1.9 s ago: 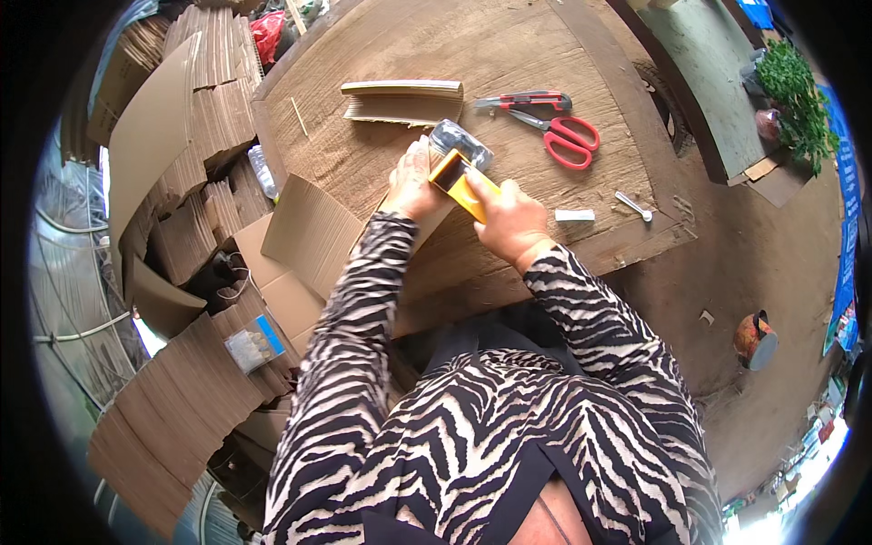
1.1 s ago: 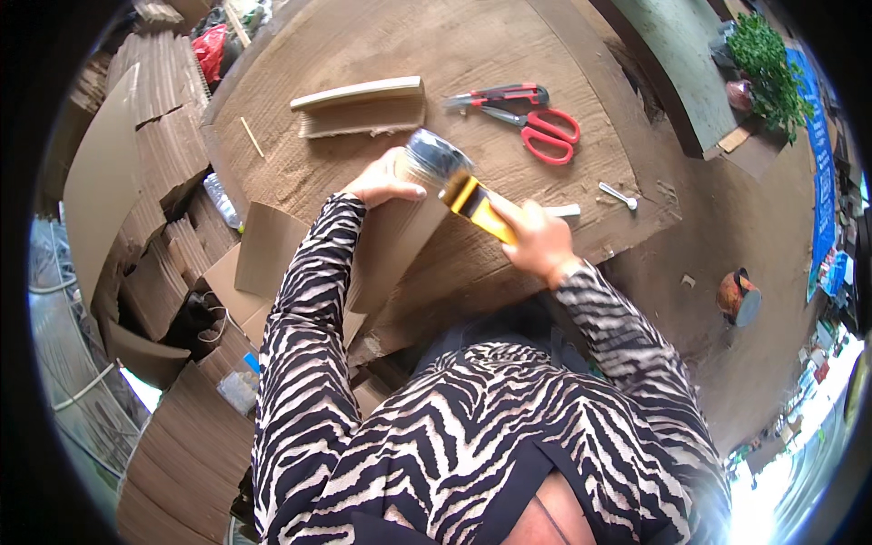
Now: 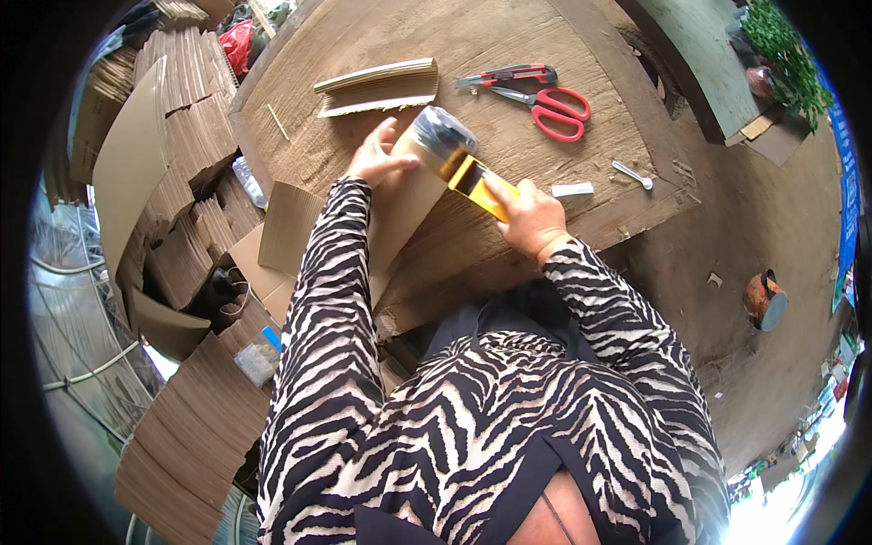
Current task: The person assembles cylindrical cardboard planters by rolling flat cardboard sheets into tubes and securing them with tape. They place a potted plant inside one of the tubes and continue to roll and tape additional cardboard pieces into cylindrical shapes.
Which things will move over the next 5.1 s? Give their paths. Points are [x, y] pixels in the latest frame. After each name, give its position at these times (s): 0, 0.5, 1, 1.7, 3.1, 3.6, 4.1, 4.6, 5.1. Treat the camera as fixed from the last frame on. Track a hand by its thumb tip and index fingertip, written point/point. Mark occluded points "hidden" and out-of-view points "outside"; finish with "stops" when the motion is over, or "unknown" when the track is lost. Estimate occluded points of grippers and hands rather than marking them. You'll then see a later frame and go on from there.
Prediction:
rolled cardboard tube with potted plant: [409, 198] [401, 185] [390, 172] [438, 213] [438, 163] [455, 247] [455, 250] [452, 225] [470, 223]
yellow tape dispenser: [481, 187] [496, 206] [449, 146] [502, 202] [518, 273] [568, 275] [576, 245] [580, 226] [541, 328]
left hand: [413, 162]/[392, 122] [419, 166]/[389, 111] [403, 149]/[395, 99] [481, 244]/[462, 179] [517, 182]/[517, 123] [489, 275]/[464, 208] [491, 280]/[476, 216] [524, 254]/[526, 188] [527, 232]/[525, 175]
right hand: [502, 220]/[488, 178] [520, 245]/[500, 195] [469, 160]/[461, 139] [535, 228]/[515, 190] [523, 273]/[518, 242] [583, 280]/[566, 240] [587, 248]/[567, 225] [583, 225]/[573, 192] [545, 326]/[534, 297]

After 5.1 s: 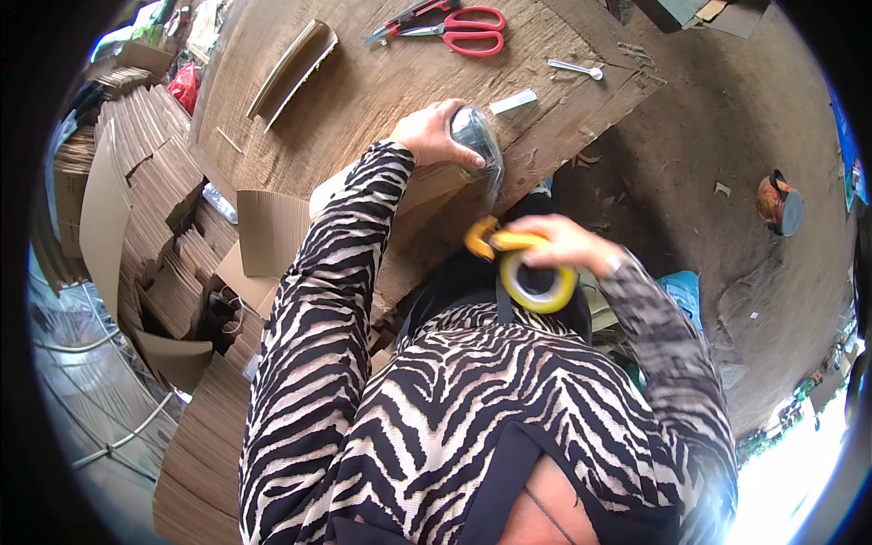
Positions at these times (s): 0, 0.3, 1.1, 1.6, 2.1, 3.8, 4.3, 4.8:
rolled cardboard tube with potted plant: [416, 170] [399, 153] [399, 150] [406, 171] [406, 235] [414, 238] [409, 249] [370, 248]
yellow tape dispenser: [525, 264] [460, 277] [597, 252] [595, 141] [480, 127] [448, 196] [407, 203] [408, 207]
left hand: [477, 162]/[463, 106] [451, 102]/[431, 68] [323, 200]/[329, 171] [355, 145]/[346, 141] [382, 257]/[374, 225] [406, 270]/[411, 238] [388, 295]/[368, 258] [374, 311]/[340, 286]
right hand: [527, 261]/[510, 232] [461, 280]/[442, 252] [599, 261]/[606, 211] [614, 161]/[625, 80] [507, 143]/[487, 60] [457, 188]/[409, 163] [410, 211]/[370, 188] [409, 210]/[366, 189]

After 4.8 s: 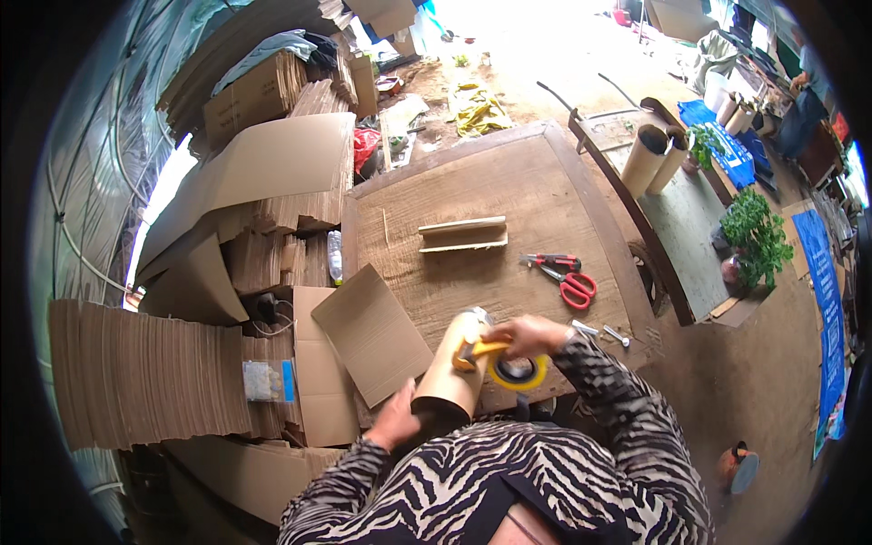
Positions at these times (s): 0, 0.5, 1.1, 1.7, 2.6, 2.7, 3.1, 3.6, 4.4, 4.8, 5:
rolled cardboard tube with potted plant: [451, 371] [433, 376] [430, 380] [419, 370] [404, 365] [404, 362] [421, 343] [470, 349] [479, 339] stops
yellow tape dispenser: [504, 360] [478, 372] [466, 391] [462, 380] [430, 344] [450, 343] [541, 297] [632, 278] [623, 285] stops
folded white paper label: [585, 328] [585, 328] [585, 328] [585, 328] [585, 328] [585, 328] [585, 328] [585, 328] [504, 315] [521, 330] [524, 347]
left hand: [422, 409]/[412, 378] [400, 397]/[402, 385] [403, 407]/[410, 384] [397, 387]/[406, 368] [376, 373]/[379, 355] [374, 363]/[377, 348] [385, 341]/[392, 328] [434, 340]/[438, 335] [507, 317]/[508, 301] [500, 328]/[501, 313] [503, 344]/[510, 334]
right hand: [506, 361]/[487, 336] [494, 365]/[474, 343] [499, 386]/[479, 371] [487, 371]/[468, 358] [462, 343]/[468, 312] [471, 340]/[479, 315] [540, 306]/[545, 289] [605, 304]/[608, 288] [518, 310]/[510, 309] [528, 318]/[516, 324] [530, 330]/[518, 337]

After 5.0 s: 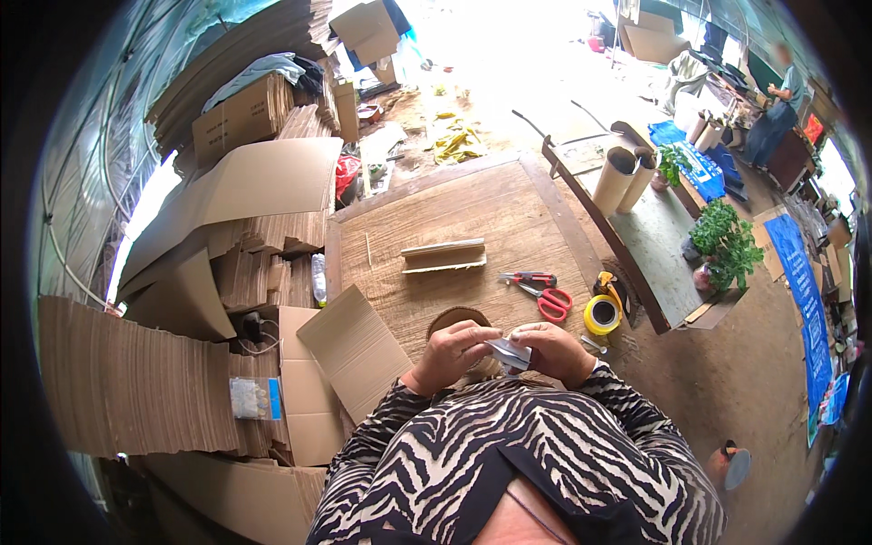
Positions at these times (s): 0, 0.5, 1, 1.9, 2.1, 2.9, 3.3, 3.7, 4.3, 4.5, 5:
rolled cardboard tube with potted plant: [461, 334] [461, 334] [461, 334] [477, 340] [477, 341] [484, 344] [483, 344] [483, 345] [483, 344] [477, 344] [476, 343]
folded white paper label: [508, 352] [505, 336] [527, 321] [538, 311] [539, 308] [482, 315] [481, 311] [484, 318] [486, 310] [486, 312] [497, 302]
left hand: [491, 345]/[497, 335] [489, 343]/[486, 341] [474, 345]/[467, 316] [472, 346]/[469, 312] [470, 347]/[471, 312] [467, 341]/[474, 324] [469, 338]/[475, 320] [471, 339]/[475, 317] [471, 341]/[468, 323] [467, 332]/[458, 317] [461, 313]/[459, 306]
right hand: [514, 332]/[503, 340] [510, 323]/[512, 319] [526, 313]/[528, 314] [521, 318]/[522, 304] [522, 318]/[522, 306] [482, 315]/[484, 316] [475, 309]/[482, 301] [481, 314]/[487, 313] [484, 307]/[484, 308] [482, 307]/[483, 307] [493, 308]/[500, 301]

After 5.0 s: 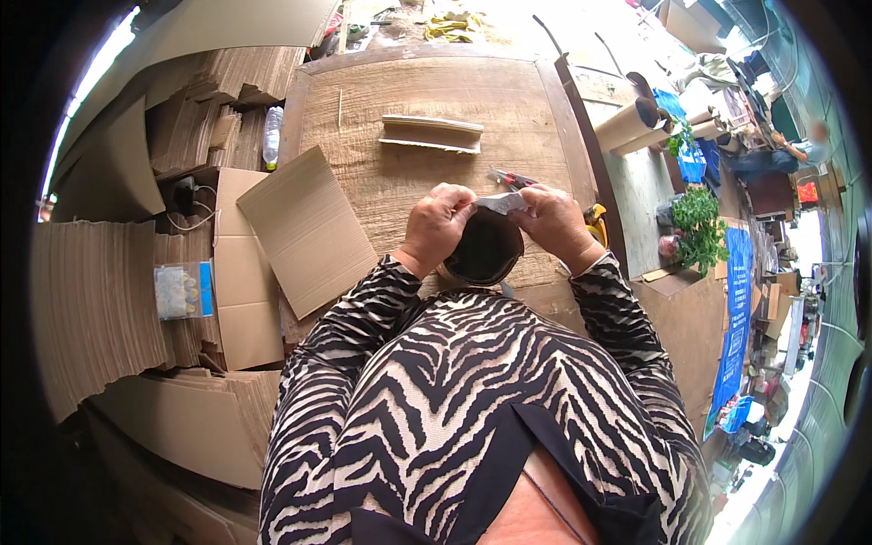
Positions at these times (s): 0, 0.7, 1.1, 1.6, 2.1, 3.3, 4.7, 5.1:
rolled cardboard tube with potted plant: [482, 248] [495, 253] [495, 252] [487, 248] [479, 247] [645, 159] [633, 157] [633, 157]
folded white paper label: [500, 203] [497, 202] [485, 214] [486, 206] [494, 212] hidden hidden hidden
flat cardboard sheet: [307, 229] [307, 229] [307, 229] [307, 229] [307, 229] [307, 229] [315, 223] [355, 232]
left hand: [470, 208]/[470, 199] [475, 232]/[487, 215] [483, 236]/[488, 225] [474, 225]/[476, 212] [482, 213]/[477, 208] [481, 321]/[467, 308] [329, 281]/[331, 285] [355, 302]/[360, 306]
right hand: [512, 213]/[521, 207] [500, 209]/[504, 201] [500, 212]/[506, 212] [507, 207]/[509, 195] [503, 276]/[510, 274] [643, 166]/[645, 166] [483, 272]/[477, 260] [455, 165]/[452, 147]

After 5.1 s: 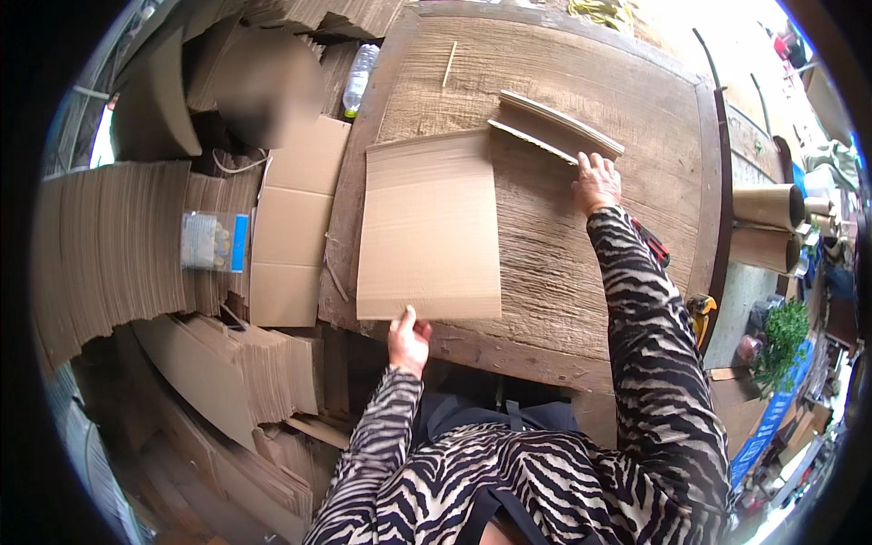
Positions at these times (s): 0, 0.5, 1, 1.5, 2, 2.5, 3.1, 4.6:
flat cardboard sheet: [431, 229] [506, 259] [528, 259] stops
curled corrugated cardboard piece: [555, 132] [565, 143] [567, 166] [523, 261] [537, 249] [518, 269] [520, 268] [524, 259]
left hand: [408, 305]/[412, 311] [466, 334]/[466, 337] [506, 327]/[511, 323] [520, 290]/[527, 258] [546, 238]/[548, 208] [507, 306]/[519, 282] [511, 298]/[519, 241] [509, 293]/[504, 219]
right hand: [577, 179]/[580, 156] [589, 177]/[593, 150] [603, 205]/[597, 194] [557, 303]/[553, 296] [554, 302]/[548, 290] [539, 315]/[526, 304] [547, 321]/[535, 308] [534, 311]/[538, 312]

